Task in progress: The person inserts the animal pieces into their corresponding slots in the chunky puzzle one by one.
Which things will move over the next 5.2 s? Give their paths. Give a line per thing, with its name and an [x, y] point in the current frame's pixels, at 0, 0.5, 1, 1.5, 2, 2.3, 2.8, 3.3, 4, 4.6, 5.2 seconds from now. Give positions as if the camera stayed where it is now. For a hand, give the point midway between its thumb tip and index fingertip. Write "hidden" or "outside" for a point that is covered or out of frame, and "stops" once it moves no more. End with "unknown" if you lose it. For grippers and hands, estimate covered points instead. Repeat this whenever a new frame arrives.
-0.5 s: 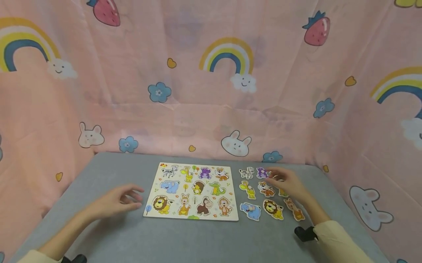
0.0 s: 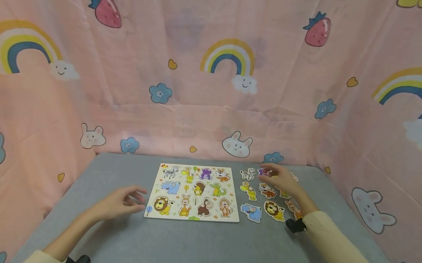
zebra puzzle piece: [248, 175] [248, 175] [248, 175] [248, 175] [248, 175] [248, 175] [246, 174] [247, 174] [246, 173] [243, 171] [238, 170]
right hand: [265, 172] [259, 169] [256, 169] [254, 170] [253, 169] [253, 169] [252, 171] [252, 173] [252, 171] [249, 168] [244, 168]

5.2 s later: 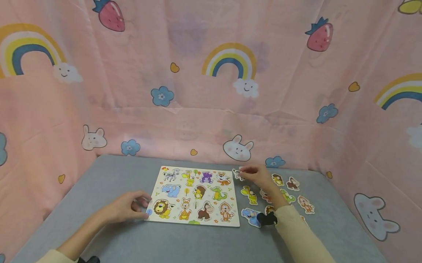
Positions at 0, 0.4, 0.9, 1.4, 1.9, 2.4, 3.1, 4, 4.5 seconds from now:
zebra puzzle piece: [239, 174] [234, 174] [225, 175] [212, 175] [201, 176] [193, 175] [178, 175] [170, 176] [169, 176]
right hand: [245, 172] [240, 173] [232, 172] [220, 172] [209, 173] [201, 173] [184, 172] [178, 173] [176, 174]

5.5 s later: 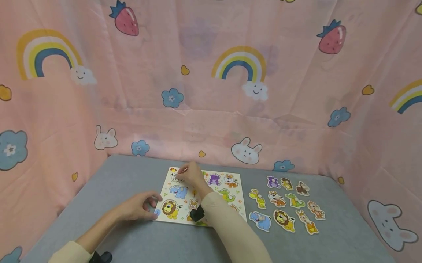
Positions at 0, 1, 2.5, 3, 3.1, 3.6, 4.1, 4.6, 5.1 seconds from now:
right hand: [184, 175] [184, 176] [195, 168] [208, 168] [212, 169] [241, 171] [266, 179] [281, 186] [275, 193]

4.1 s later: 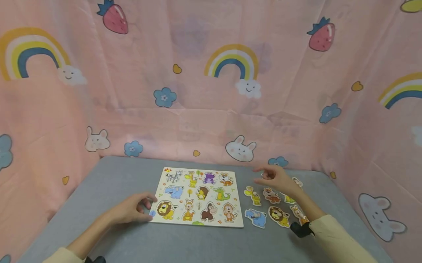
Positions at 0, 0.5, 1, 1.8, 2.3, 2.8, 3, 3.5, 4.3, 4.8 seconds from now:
yellow giraffe puzzle piece: [253, 195] [253, 195] [253, 195] [253, 195] [253, 195] [252, 195] [253, 192] [256, 181] [234, 184] [224, 183]
right hand: [260, 176] [275, 183] [270, 190] [261, 193] [260, 194] [259, 193] [259, 191] [262, 180] [241, 182] [230, 181]

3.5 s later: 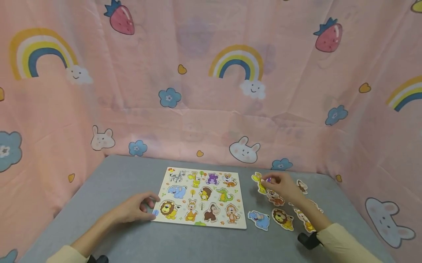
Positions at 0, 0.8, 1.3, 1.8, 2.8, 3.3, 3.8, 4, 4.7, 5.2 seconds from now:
yellow giraffe puzzle piece: [260, 183] [238, 185] [227, 184] [219, 182] [206, 177] [199, 177] [197, 179] stops
right hand: [266, 182] [245, 184] [233, 182] [226, 180] [212, 175] [206, 175] [205, 175] [205, 175] [201, 176] [202, 177]

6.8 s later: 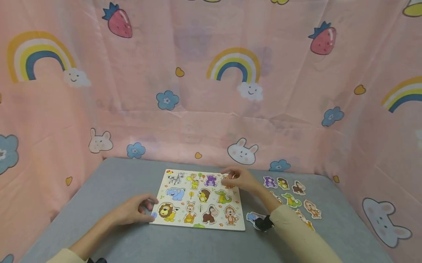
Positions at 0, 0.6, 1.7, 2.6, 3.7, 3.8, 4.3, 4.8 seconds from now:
right hand: [227, 177] [246, 178] [272, 181] [276, 178] [273, 179] [272, 179] [273, 179] [270, 177]

